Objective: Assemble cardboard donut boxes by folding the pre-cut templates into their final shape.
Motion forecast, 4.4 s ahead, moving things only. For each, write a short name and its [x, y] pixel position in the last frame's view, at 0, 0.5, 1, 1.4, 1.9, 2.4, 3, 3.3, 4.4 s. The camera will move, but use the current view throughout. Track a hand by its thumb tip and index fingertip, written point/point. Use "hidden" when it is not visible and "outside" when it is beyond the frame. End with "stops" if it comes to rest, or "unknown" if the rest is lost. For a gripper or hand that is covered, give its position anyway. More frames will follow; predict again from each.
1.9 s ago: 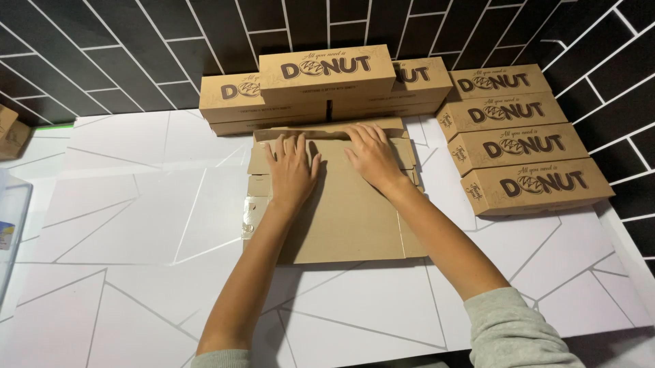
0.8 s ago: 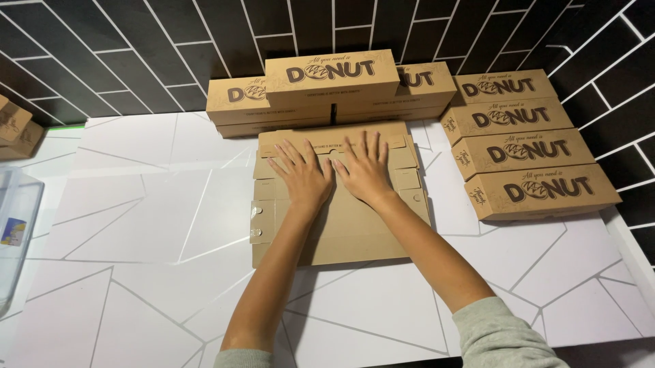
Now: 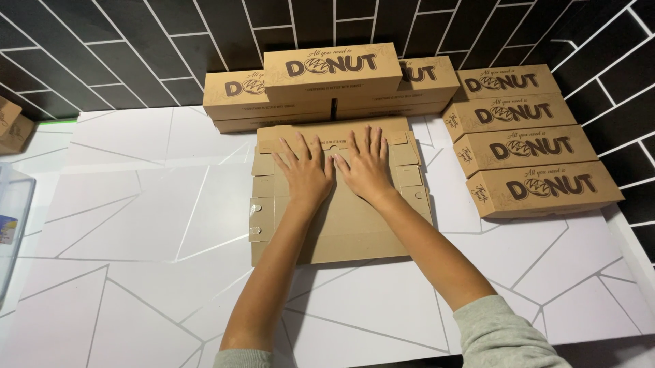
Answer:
left hand: [330, 159]/[317, 138] [330, 161]/[330, 141] [331, 160]/[317, 139] [331, 160]/[321, 140] [333, 161]/[318, 140] [336, 162]/[337, 145] [378, 174]/[379, 144] [376, 166]/[374, 134] [382, 165]/[379, 140]
right hand: [335, 157]/[351, 134] [333, 158]/[335, 140] [334, 160]/[336, 140] [335, 161]/[335, 141] [336, 163]/[339, 139] [394, 137]/[394, 125] [412, 154]/[413, 151] [398, 153]/[396, 152] [381, 162]/[390, 137]

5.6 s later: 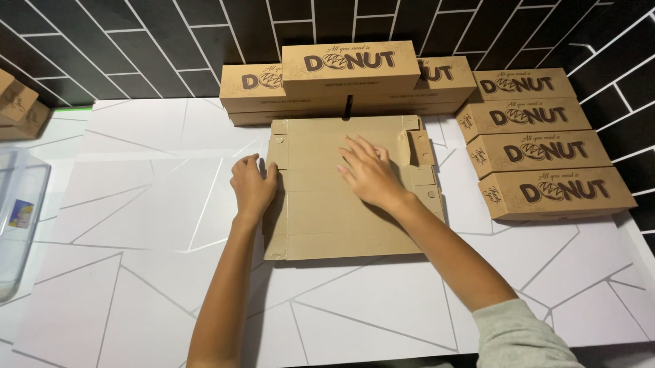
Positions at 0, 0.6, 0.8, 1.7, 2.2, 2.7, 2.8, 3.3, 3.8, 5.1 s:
left hand: [273, 165]/[258, 157] [299, 173]/[297, 159] [297, 159]/[290, 145] [314, 168]/[291, 154] [311, 164]/[289, 146] [330, 198]/[299, 173] [328, 199]/[297, 173] [400, 222]/[399, 187] [401, 212]/[401, 181] [402, 214]/[398, 181]
right hand: [340, 167]/[339, 151] [304, 156]/[301, 141] [302, 157]/[301, 143] [302, 156]/[301, 144] [302, 158]/[300, 145] [301, 157]/[298, 143] [304, 157]/[301, 143] [430, 183]/[435, 180] [440, 186]/[431, 186] [409, 201]/[403, 193]

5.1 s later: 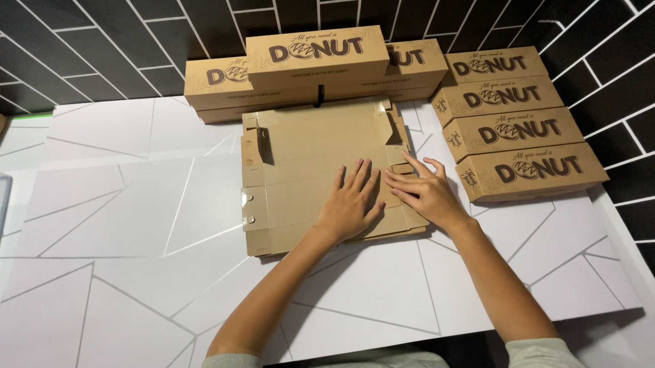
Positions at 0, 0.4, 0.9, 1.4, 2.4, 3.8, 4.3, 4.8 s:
left hand: [385, 205]/[379, 172] [374, 202]/[369, 176] [272, 244]/[248, 223] [319, 227]/[285, 192] [335, 234]/[298, 196] [268, 258]/[260, 251] [280, 240]/[274, 237] [267, 209]/[266, 201]
right hand: [391, 192]/[384, 183] [388, 188]/[381, 180] [387, 184]/[383, 184] [385, 185]/[383, 183] [385, 182]/[381, 181] [425, 222]/[433, 225] [403, 223]/[402, 220] [405, 182]/[399, 189]

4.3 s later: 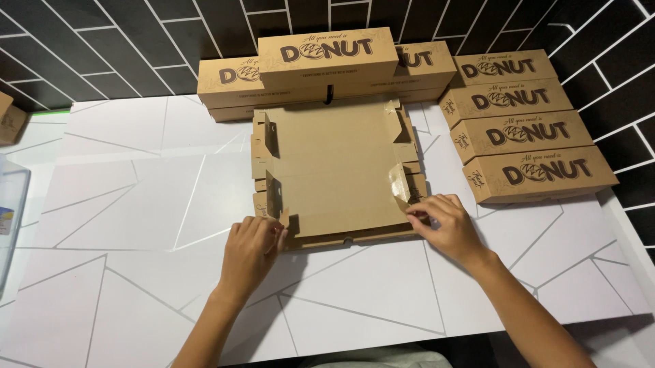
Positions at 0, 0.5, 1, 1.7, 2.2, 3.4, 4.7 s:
brown cardboard donut box template: [337, 168] [336, 161] [335, 160] [329, 160] [329, 160] [328, 156] [325, 155]
left hand: [286, 233]/[280, 229] [274, 203]/[273, 194] [279, 214]/[280, 210] [394, 207]/[398, 191] [394, 205]/[398, 188] [259, 198]/[259, 206] [266, 198]/[263, 203]
right hand: [407, 219]/[407, 215] [410, 179]/[405, 185] [401, 192]/[403, 189] [404, 193]/[399, 194] [413, 190]/[412, 183] [306, 220]/[298, 210] [273, 213]/[265, 198]

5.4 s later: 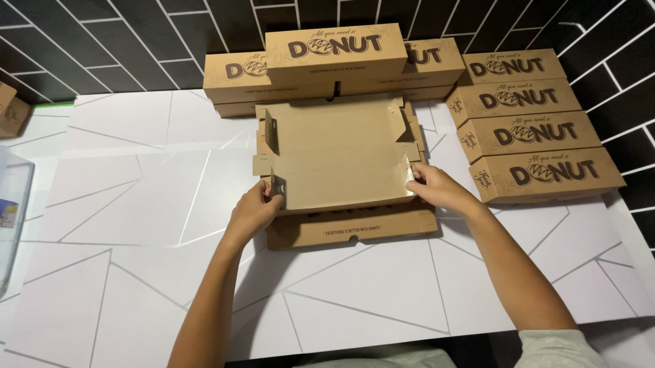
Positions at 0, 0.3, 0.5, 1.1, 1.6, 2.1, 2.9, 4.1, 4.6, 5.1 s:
brown cardboard donut box template: [339, 156] [339, 158] [339, 157] [338, 158] [335, 157] [338, 157] [337, 160] [340, 153] [341, 148] [329, 145]
left hand: [277, 203]/[272, 202] [273, 175]/[261, 194] [249, 160]/[249, 176] [279, 151]/[273, 165] [274, 149]/[262, 153] [273, 152]/[266, 138] [269, 140]/[270, 133] [280, 145]/[286, 149] [276, 146]/[285, 158] [265, 147]/[268, 153]
right hand: [405, 187]/[418, 184] [409, 157]/[418, 171] [422, 140]/[422, 161] [400, 138]/[393, 154] [389, 140]/[401, 140] [397, 138]/[400, 127] [400, 137]/[404, 128] [409, 126]/[412, 123] [409, 131]/[402, 134] [387, 144]/[390, 135]

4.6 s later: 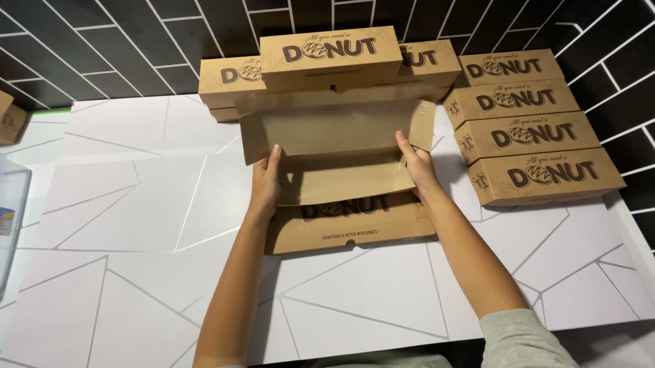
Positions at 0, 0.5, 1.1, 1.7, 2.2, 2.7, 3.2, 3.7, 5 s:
brown cardboard donut box template: [340, 152] [327, 149] [299, 161] [300, 160] [300, 161] [301, 159] [300, 159] [301, 157] [329, 150]
left hand: [274, 151]/[284, 162] [264, 153]/[267, 158] [365, 175]/[365, 167] [368, 171]/[369, 163] [367, 174]/[369, 164] [367, 175]/[372, 162] [367, 176]/[368, 165] [367, 174]/[367, 163] [271, 152]/[264, 168]
right hand: [407, 134]/[401, 137] [386, 148]/[389, 139] [356, 161]/[365, 160] [373, 167]/[372, 156] [377, 164]/[375, 154] [375, 163]/[376, 159] [376, 164]/[376, 158] [376, 160]/[374, 154] [390, 159]/[399, 173]

